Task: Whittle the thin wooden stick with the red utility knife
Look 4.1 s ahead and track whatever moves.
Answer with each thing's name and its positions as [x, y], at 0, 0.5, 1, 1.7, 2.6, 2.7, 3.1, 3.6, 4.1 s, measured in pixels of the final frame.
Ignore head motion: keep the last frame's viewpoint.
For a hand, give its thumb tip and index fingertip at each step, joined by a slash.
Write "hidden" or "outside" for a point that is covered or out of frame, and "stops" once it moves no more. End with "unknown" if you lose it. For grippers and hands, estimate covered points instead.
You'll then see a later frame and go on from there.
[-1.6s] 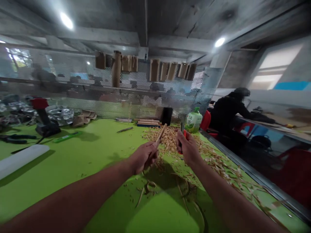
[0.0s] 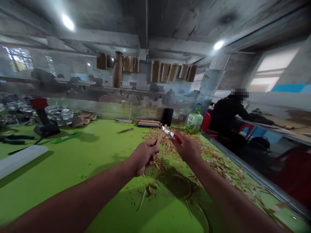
thin wooden stick: [156, 144] [155, 141] [155, 142] [156, 141] [165, 150] [167, 151] [155, 143] stops
red utility knife: [175, 137] [170, 142] [170, 143] [175, 138] [183, 132] [189, 132] [165, 146] [167, 145] [168, 144]
left hand: [161, 148]/[163, 145] [158, 142]/[158, 142] [159, 143]/[159, 145] [159, 145]/[161, 139] [166, 155]/[169, 148] [167, 155]/[170, 147] [157, 142]/[158, 139] [159, 144]/[159, 143] [159, 144]/[160, 143]
right hand: [172, 137]/[174, 137] [165, 144]/[166, 144] [166, 144]/[165, 141] [172, 139]/[173, 142] [180, 133]/[180, 139] [184, 131]/[185, 138] [161, 148]/[165, 152] [163, 148]/[167, 150] [164, 147]/[170, 150]

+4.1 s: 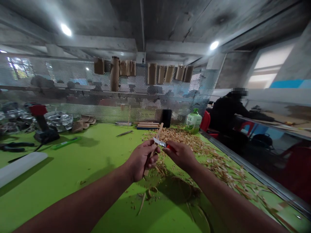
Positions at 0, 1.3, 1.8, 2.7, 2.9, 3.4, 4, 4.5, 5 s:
thin wooden stick: [155, 145] [156, 145] [155, 145] [155, 143] [155, 143] [166, 149] [154, 145] [166, 147] [155, 144]
red utility knife: [167, 146] [171, 143] [171, 142] [175, 138] [168, 146] [185, 134] [168, 147] [184, 133] [167, 147]
left hand: [158, 146]/[159, 145] [159, 149]/[162, 145] [156, 146]/[159, 139] [156, 145]/[158, 136] [157, 145]/[161, 138] [164, 152]/[166, 140] [156, 144]/[159, 137] [163, 152]/[167, 140] [161, 150]/[161, 142]
right hand: [163, 149]/[169, 152] [166, 145]/[171, 149] [167, 144]/[171, 149] [172, 139]/[175, 145] [163, 148]/[169, 152] [181, 132]/[184, 141] [163, 149]/[170, 153] [180, 133]/[183, 142] [162, 149]/[169, 153]

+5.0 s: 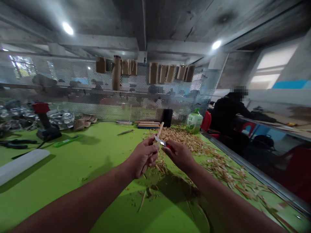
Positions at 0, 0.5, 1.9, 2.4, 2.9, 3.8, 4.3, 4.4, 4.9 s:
thin wooden stick: [155, 142] [164, 145] [155, 144] [158, 145] [158, 143] [156, 144] [160, 144] [163, 146] [156, 144]
red utility knife: [168, 146] [182, 134] [168, 146] [173, 141] [177, 137] [170, 142] [179, 137] [184, 134] [170, 145]
left hand: [162, 148]/[162, 140] [166, 155]/[167, 139] [159, 145]/[163, 144] [161, 149]/[166, 139] [160, 146]/[164, 138] [157, 144]/[163, 149] [163, 149]/[163, 153] [164, 149]/[164, 154] [159, 146]/[163, 141]
right hand: [163, 147]/[169, 152] [179, 133]/[183, 142] [163, 147]/[169, 152] [167, 143]/[172, 146] [173, 138]/[177, 144] [166, 145]/[172, 149] [175, 136]/[180, 143] [180, 133]/[184, 141] [164, 147]/[171, 151]

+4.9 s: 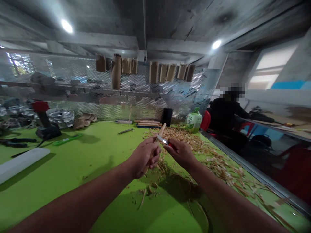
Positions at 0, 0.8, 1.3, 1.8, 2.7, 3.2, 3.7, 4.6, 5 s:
red utility knife: [170, 144] [169, 143] [182, 133] [172, 140] [171, 141] [177, 136] [175, 138] [178, 135] [172, 140]
left hand: [160, 145]/[163, 139] [158, 143]/[163, 138] [161, 145]/[165, 137] [159, 142]/[163, 142] [162, 145]/[162, 137] [161, 146]/[160, 136] [162, 149]/[165, 140] [163, 150]/[166, 141] [158, 144]/[163, 144]
right hand: [164, 146]/[171, 150] [165, 145]/[171, 149] [178, 134]/[183, 141] [166, 143]/[174, 147] [165, 144]/[173, 149] [173, 138]/[177, 143] [171, 138]/[177, 144] [174, 136]/[179, 143] [168, 141]/[172, 147]

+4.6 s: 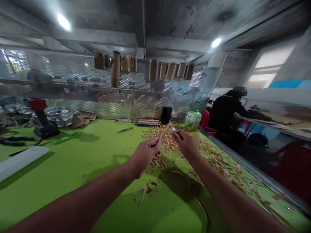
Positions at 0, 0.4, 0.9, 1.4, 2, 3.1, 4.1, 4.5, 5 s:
red utility knife: [177, 133] [172, 138] [173, 137] [184, 131] [167, 142] [169, 142] [168, 143] [185, 132] [168, 142]
left hand: [163, 148]/[166, 139] [158, 142]/[163, 143] [160, 145]/[164, 140] [160, 145]/[162, 137] [161, 144]/[161, 141] [158, 144]/[162, 141] [159, 144]/[161, 139] [163, 149]/[163, 139] [158, 146]/[160, 139]
right hand: [173, 134]/[178, 142] [167, 140]/[172, 145] [167, 140]/[173, 145] [179, 131]/[183, 140] [162, 145]/[170, 149] [164, 144]/[171, 148] [163, 145]/[171, 149] [180, 130]/[184, 139] [163, 145]/[171, 149]

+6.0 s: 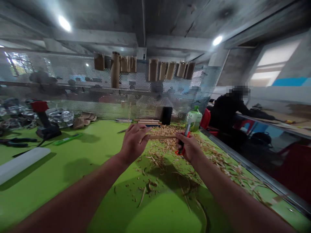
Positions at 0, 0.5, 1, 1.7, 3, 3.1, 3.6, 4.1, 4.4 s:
thin wooden stick: [161, 137] [145, 136] [150, 137] [152, 141] [154, 140] [153, 140] [156, 141] [156, 143] [160, 148]
red utility knife: [185, 137] [171, 143] [172, 141] [171, 141] [167, 146] [164, 147] [168, 144] [168, 144] [179, 137]
left hand: [150, 136]/[153, 130] [148, 134]/[151, 136] [153, 140]/[154, 139] [155, 140]/[157, 140] [159, 144]/[159, 139] [157, 145]/[158, 141] [158, 149]/[160, 139] [158, 149]/[160, 141] [161, 155]/[165, 143]
right hand: [176, 133]/[179, 135] [160, 144]/[165, 145] [164, 141]/[166, 143] [166, 142]/[166, 141] [161, 147]/[162, 148] [160, 149]/[161, 151] [164, 146]/[164, 146] [164, 146]/[166, 148] [173, 137]/[176, 143]

